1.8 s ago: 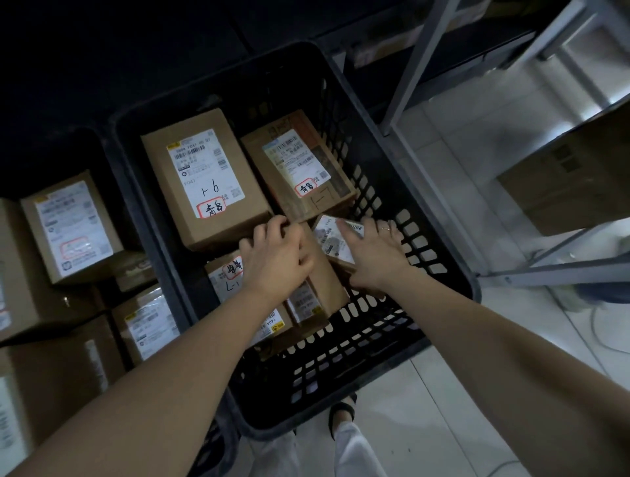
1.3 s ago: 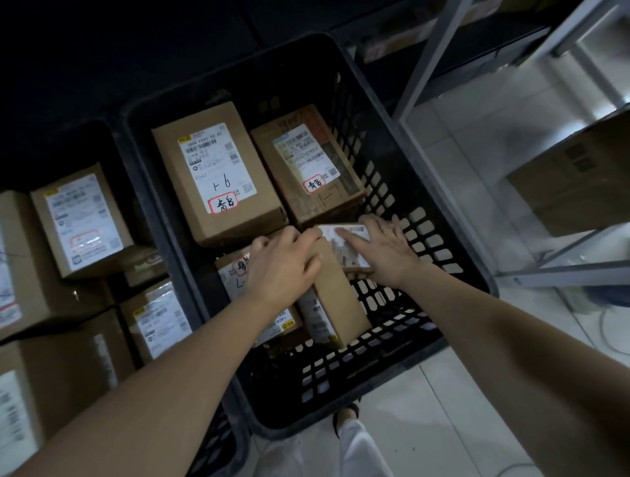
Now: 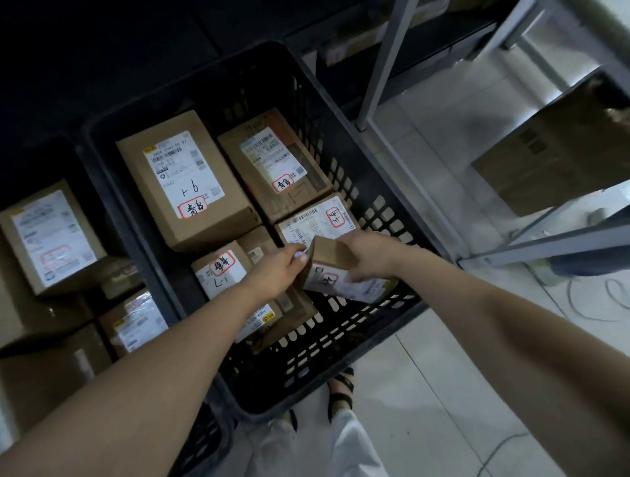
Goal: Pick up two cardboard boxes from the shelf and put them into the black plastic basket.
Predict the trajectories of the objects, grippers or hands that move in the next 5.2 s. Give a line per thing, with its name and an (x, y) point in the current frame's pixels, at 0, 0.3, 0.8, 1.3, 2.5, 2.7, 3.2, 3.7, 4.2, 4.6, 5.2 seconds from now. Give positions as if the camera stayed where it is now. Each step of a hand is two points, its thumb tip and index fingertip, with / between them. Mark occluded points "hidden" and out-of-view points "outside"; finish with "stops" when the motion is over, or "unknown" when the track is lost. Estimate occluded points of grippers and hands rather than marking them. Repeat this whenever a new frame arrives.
flat taped cardboard box marked 1-7: (230, 283) (230, 283) (230, 283) (230, 283) (273, 331) (276, 330) (351, 281) (355, 289) (347, 269) (345, 264) (335, 295)
left hand: (305, 254)/(303, 246) (305, 276)/(306, 240) (314, 273)/(311, 262) (298, 279)/(302, 262) (277, 280)/(258, 279) (291, 284)/(263, 272) (324, 267)/(313, 266) (340, 300)/(332, 254) (325, 278)/(317, 250) (329, 271)/(328, 239) (287, 274)/(293, 250)
right hand: (345, 279)/(340, 245) (338, 269)/(326, 249) (336, 270)/(326, 267) (381, 293)/(344, 257) (273, 329)/(287, 298) (280, 326)/(286, 288) (349, 253)/(350, 243) (356, 259)/(363, 257) (359, 248)/(343, 257) (362, 236)/(336, 254) (328, 259)/(333, 239)

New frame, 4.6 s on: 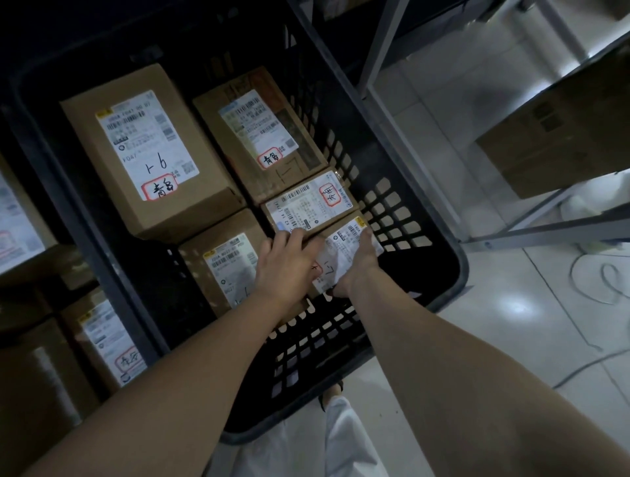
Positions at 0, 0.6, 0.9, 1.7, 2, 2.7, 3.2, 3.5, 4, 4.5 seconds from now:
flat taped cardboard box marked 1-7: (340, 254) (320, 290) stops
left hand: (321, 261)/(321, 225) (271, 269)/(279, 240) (70, 401)/(61, 345) unknown
right hand: (359, 222)/(329, 241) (321, 252)/(326, 227) (210, 305)/(204, 259) unknown

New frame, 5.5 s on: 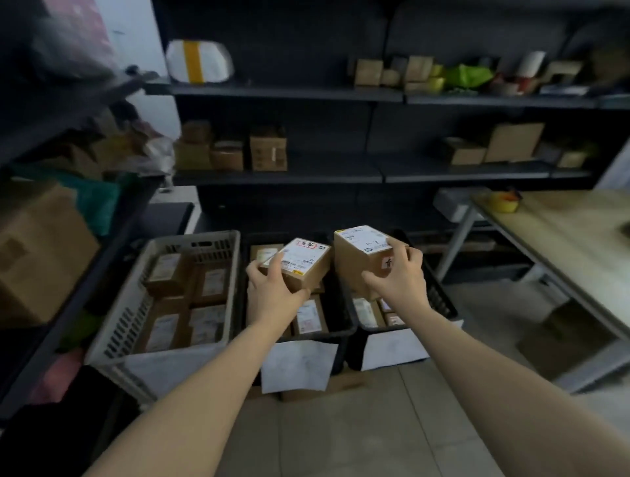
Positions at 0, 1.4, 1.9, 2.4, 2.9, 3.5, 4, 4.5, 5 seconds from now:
tall cardboard box marked 1-7: (364, 256) (379, 291) hidden hidden hidden hidden hidden hidden hidden
small flat cardboard box with red stamp: (298, 263) (357, 295) (361, 302) stops
left hand: (307, 287)/(280, 251) (365, 310)/(367, 303) (338, 260)/(338, 258) (104, 292)/(98, 285) unknown
right hand: (363, 271)/(386, 239) (386, 316)/(389, 288) (361, 264)/(356, 252) (173, 279)/(157, 261) unknown

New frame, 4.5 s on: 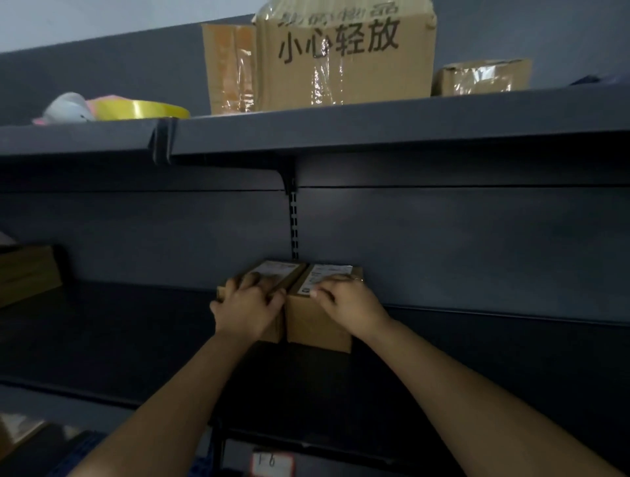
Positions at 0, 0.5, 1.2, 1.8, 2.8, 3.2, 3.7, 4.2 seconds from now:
cardboard box with red-circled shipping label: (262, 295) (367, 343) (408, 331) outside hidden hidden hidden hidden
cardboard box with scribbled shipping label: (323, 305) (439, 338) (489, 316) outside hidden hidden hidden hidden
left hand: (281, 288)/(278, 271) (398, 342)/(381, 313) (402, 326)/(367, 316) outside unknown
right hand: (312, 289)/(314, 287) (446, 316)/(471, 276) (531, 324)/(534, 315) unknown

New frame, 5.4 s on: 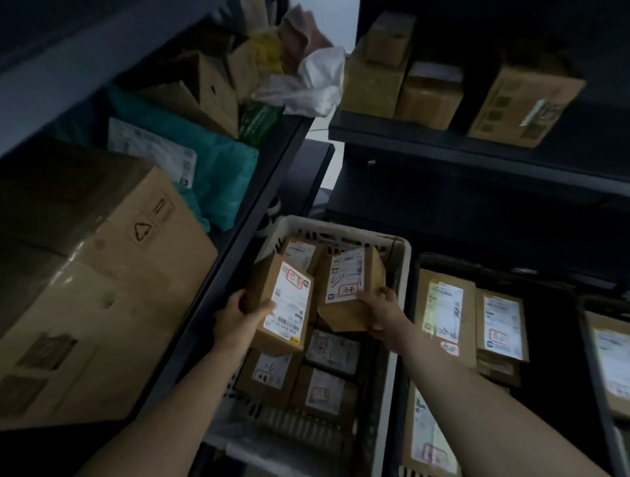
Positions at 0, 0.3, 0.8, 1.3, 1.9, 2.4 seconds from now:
cardboard box with red-circled shipping label: (281, 303) (289, 297) (293, 302) (365, 363) (518, 436) (475, 408)
cardboard box with scribbled shipping label: (350, 286) (339, 276) stops
left hand: (276, 303)/(252, 291) (286, 292)/(263, 289) (283, 300)/(270, 291) (358, 340)/(366, 316) (484, 420)/(484, 392) (432, 452)/(463, 399)
right hand: (354, 290)/(376, 288) (342, 282)/(358, 279) (345, 286)/(354, 270) (375, 331)/(372, 294) (545, 430)/(543, 433) (501, 430)/(500, 412)

